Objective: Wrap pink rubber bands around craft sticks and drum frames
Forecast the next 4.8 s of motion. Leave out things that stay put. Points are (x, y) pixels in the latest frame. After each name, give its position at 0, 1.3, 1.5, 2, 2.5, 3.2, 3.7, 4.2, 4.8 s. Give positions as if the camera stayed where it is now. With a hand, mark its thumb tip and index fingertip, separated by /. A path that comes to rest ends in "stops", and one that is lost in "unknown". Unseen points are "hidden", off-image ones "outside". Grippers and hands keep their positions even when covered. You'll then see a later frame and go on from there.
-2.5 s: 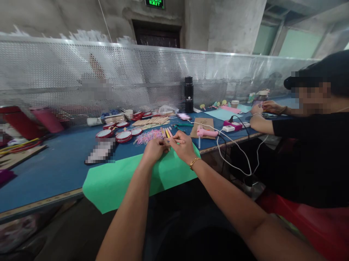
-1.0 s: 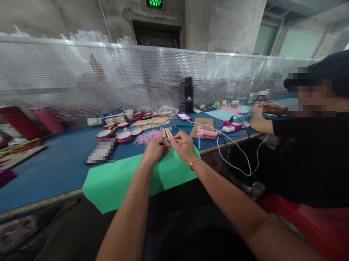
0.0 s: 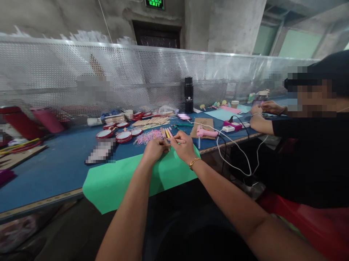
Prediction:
right hand: (172, 137)/(176, 143) (171, 137)/(175, 143) (171, 137)/(175, 142) (172, 137)/(176, 143) (172, 137)/(176, 143) (172, 137)/(176, 143) (172, 137)/(176, 143) (173, 135)/(173, 138) (175, 130)/(174, 137)

